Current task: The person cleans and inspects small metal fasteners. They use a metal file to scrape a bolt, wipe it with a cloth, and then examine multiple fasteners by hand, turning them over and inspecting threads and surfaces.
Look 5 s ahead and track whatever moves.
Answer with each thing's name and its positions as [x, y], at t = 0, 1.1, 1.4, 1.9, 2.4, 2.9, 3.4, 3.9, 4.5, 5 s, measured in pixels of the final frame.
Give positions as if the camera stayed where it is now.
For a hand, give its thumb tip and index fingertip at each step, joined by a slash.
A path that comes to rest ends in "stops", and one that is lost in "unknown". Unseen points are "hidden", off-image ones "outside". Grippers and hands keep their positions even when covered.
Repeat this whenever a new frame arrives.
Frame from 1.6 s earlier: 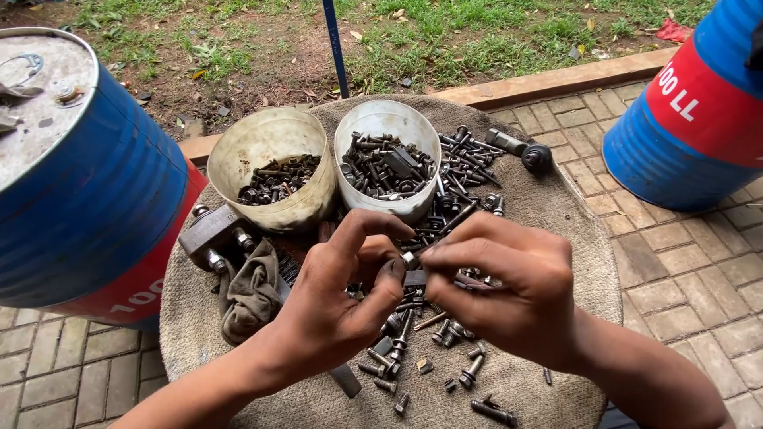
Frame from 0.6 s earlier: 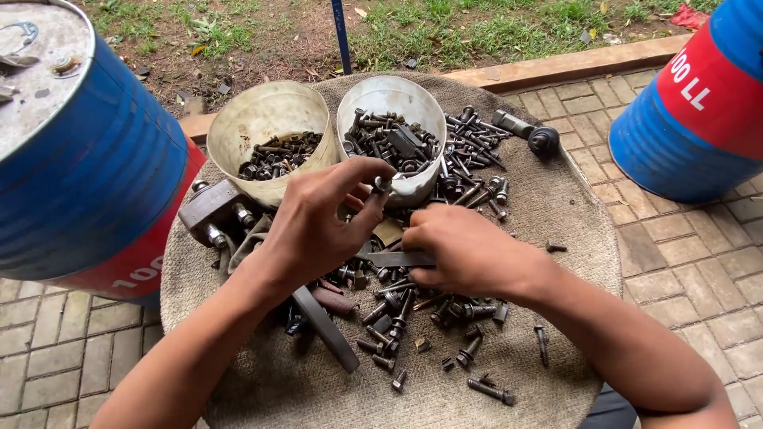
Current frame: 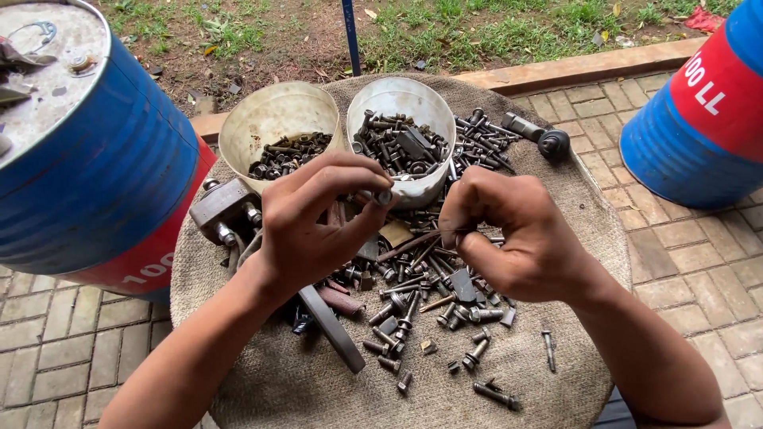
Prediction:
small steel hex bolt: [381, 197] [406, 209] [408, 212] [409, 210] [404, 207] [400, 201] [413, 215] [431, 207] stops
flat metal file blade: [459, 232] [424, 223] [426, 223] [417, 230] [424, 218] [423, 219] [432, 214] [439, 206] hidden hidden
left hand: [388, 194]/[383, 186] [399, 226]/[408, 220] [396, 232]/[406, 221] [387, 238]/[402, 223] [392, 215]/[397, 210] [390, 222]/[396, 213] [401, 224]/[407, 204] [403, 226]/[420, 197] [407, 232]/[430, 199] [407, 229]/[427, 203]
right hand: [465, 233]/[452, 240] [425, 236]/[415, 228] [427, 241]/[417, 220] [417, 238]/[400, 249] [428, 233]/[411, 225] [422, 236]/[413, 230] [431, 234]/[421, 227] [448, 223]/[440, 205] [446, 227]/[444, 217] [446, 232]/[445, 221]

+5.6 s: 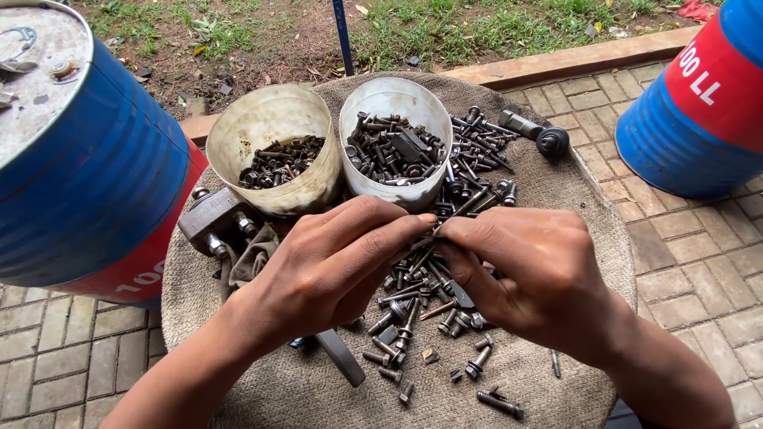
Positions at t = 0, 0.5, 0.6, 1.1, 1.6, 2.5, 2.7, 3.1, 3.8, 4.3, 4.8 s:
small steel hex bolt: [434, 228] [430, 233] [429, 233] [425, 238] [409, 239] [403, 244] [405, 245] [413, 242] [407, 220] [404, 211] [335, 182]
flat metal file blade: [441, 235] [437, 238] [436, 238] [432, 241] [430, 235] [429, 241] [428, 240] [432, 234] [428, 292] [433, 340] [433, 340]
dark-handled wire brush: [325, 337] [325, 337] [325, 337] [325, 337] [325, 337] [325, 337] [325, 337] [325, 337] [325, 337] [325, 337] [364, 297]
left hand: [397, 249]/[427, 216] [399, 249]/[433, 227] [401, 256]/[433, 227] [392, 258]/[415, 237] [399, 248]/[411, 230] [410, 256]/[414, 223] [407, 254]/[409, 234] [414, 256]/[415, 230] [395, 237]/[407, 221] [390, 222]/[393, 204] [316, 198]/[324, 206]
right hand: [445, 252]/[443, 239] [441, 261]/[440, 247] [435, 264]/[425, 249] [431, 255]/[428, 269] [441, 249]/[438, 237] [448, 248]/[439, 245] [442, 253]/[432, 243] [441, 251]/[432, 244] [424, 306]/[434, 293] [336, 410]/[328, 307] [382, 315]/[376, 282]

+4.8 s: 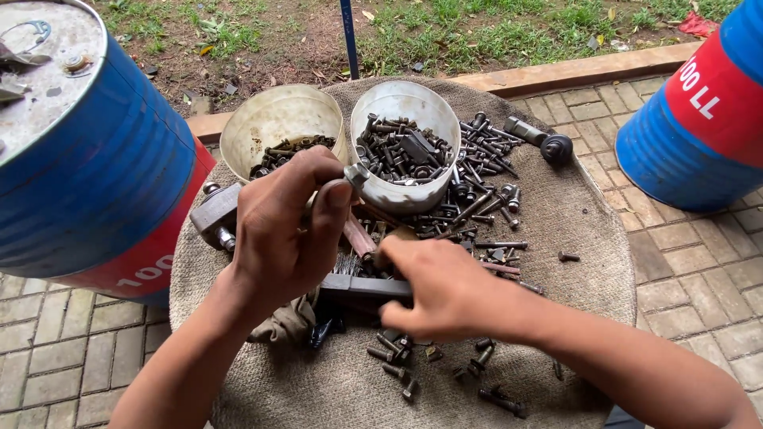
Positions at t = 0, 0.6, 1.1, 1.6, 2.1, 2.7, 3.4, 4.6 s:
small steel hex bolt: [355, 175] [311, 145] [423, 205] [449, 261] [433, 242] [424, 254] hidden [417, 222]
dark-handled wire brush: [376, 290] [460, 183] [541, 307] [529, 255] [497, 270] [530, 317] [492, 253] [504, 234]
left hand: [338, 189]/[342, 198] [316, 164]/[311, 145] [415, 215]/[423, 213] [437, 261]/[456, 265] [420, 242]/[435, 249] [407, 253]/[429, 255] [420, 283]/[426, 262] [407, 228]/[424, 225]
right hand: [388, 311]/[383, 279] [468, 224]/[496, 211] [597, 293]/[516, 252] [582, 255]/[526, 210] [544, 276]/[509, 215] [535, 272]/[501, 211] [541, 242]/[502, 190] [551, 206]/[490, 179]

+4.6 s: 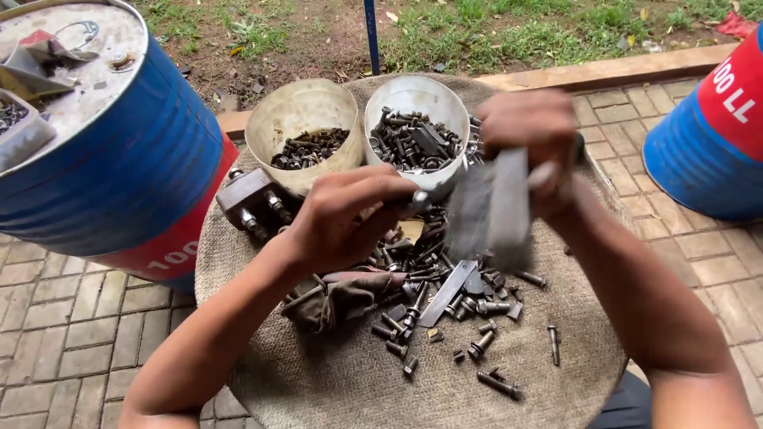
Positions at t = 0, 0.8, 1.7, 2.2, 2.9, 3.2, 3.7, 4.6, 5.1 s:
small steel hex bolt: [418, 197] [411, 197] [406, 177] [409, 188] [413, 204] hidden hidden [430, 230] [418, 205]
dark-handled wire brush: [498, 209] [460, 222] [449, 171] [454, 159] [458, 191] [452, 151] [459, 177] [481, 210] [491, 135]
left hand: [409, 202]/[425, 199] [409, 198]/[413, 200] [403, 181]/[413, 176] [415, 195]/[418, 188] [411, 209]/[421, 215] [415, 196]/[423, 196] [414, 208]/[423, 216] [418, 230]/[429, 228] [411, 218]/[423, 220]
right hand: [545, 185]/[494, 163] [503, 212]/[470, 181] [484, 157]/[474, 158] [495, 137]/[473, 156] [504, 171]/[463, 167] [491, 129]/[476, 143] [495, 141]/[467, 160] [511, 204]/[505, 172] [552, 125]/[518, 125]

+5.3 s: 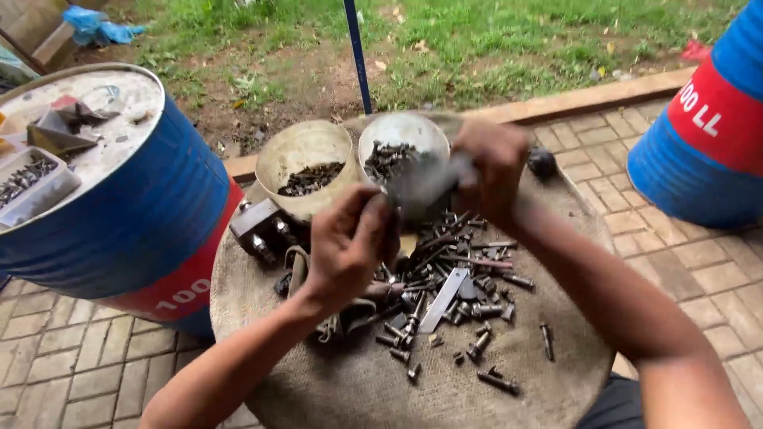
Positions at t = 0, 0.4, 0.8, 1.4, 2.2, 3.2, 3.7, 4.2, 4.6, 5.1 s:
small steel hex bolt: [384, 194] [382, 180] [376, 194] [364, 221] [380, 205] [387, 214] [401, 229] [380, 209] hidden hidden
dark-handled wire brush: [429, 182] [434, 162] [412, 191] [426, 153] hidden hidden hidden hidden hidden hidden
olive-grey cloth rag: [343, 316] [343, 316] [343, 316] [343, 316] [347, 316] [389, 249] [437, 223] [402, 264] [407, 259] [402, 261]
folded reddish sandpaper strip: [379, 290] [379, 290] [379, 290] [379, 290] [354, 286] [390, 271] [387, 291] [383, 314] stops
left hand: [381, 206]/[401, 217] [368, 191]/[392, 199] [375, 201]/[393, 219] [366, 227]/[393, 243] [373, 212]/[367, 219] [384, 229]/[375, 234] [389, 235]/[377, 242] [381, 226]/[365, 242] [391, 211]/[381, 221] [383, 216]/[396, 202]
right hand: [456, 165]/[456, 163] [471, 168]/[463, 162] [446, 190]/[450, 174] [458, 156]/[470, 152] [362, 288]/[350, 266] [398, 210]/[393, 200] [461, 141]/[467, 129] [396, 209]/[387, 199] [393, 197]/[395, 175] [400, 213]/[400, 205]

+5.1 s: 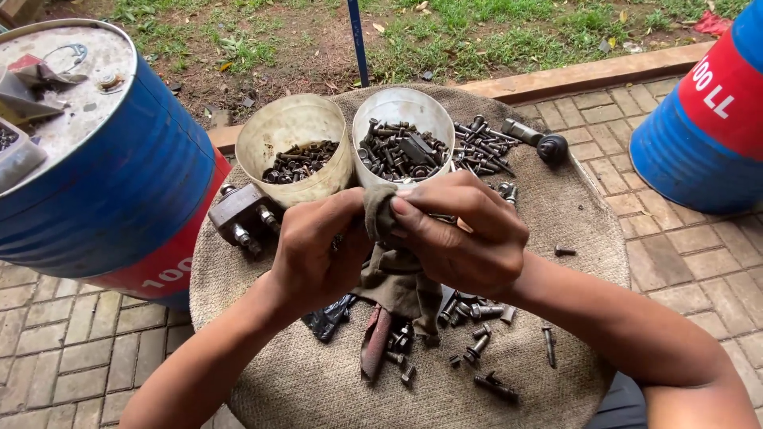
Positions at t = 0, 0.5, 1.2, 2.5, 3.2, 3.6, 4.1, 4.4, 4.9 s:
small steel hex bolt: hidden hidden hidden [410, 191] [370, 129] stops
dark-handled wire brush: hidden hidden hidden [402, 236] [402, 236] [402, 236] [402, 236] [297, 325] [309, 332]
olive-grey cloth rag: [397, 265] [404, 263] [401, 263] [371, 309] [371, 309] [336, 321] [357, 323] [343, 322] [334, 329]
reddish-brown sandpaper roll: hidden hidden hidden hidden [373, 229] [373, 229] [360, 227] [376, 222] [439, 221]
folded reddish sandpaper strip: [376, 342] [376, 342] [376, 342] [376, 342] [376, 342] [376, 342] [358, 381] [311, 398] [321, 394]
left hand: [377, 218]/[392, 200] [380, 230]/[404, 226] [366, 231]/[392, 229] [399, 203]/[395, 201] [349, 237]/[390, 201] [325, 279]/[366, 252] [354, 369]/[354, 333] [306, 387]/[323, 356] [368, 242]/[359, 228]
right hand: [397, 215]/[397, 208] [403, 246]/[406, 227] [418, 229]/[407, 218] [412, 183]/[417, 183] [440, 215]/[439, 214] [375, 330]/[360, 303] [379, 254]/[386, 229] [400, 222]/[395, 220] [481, 212]/[489, 206]

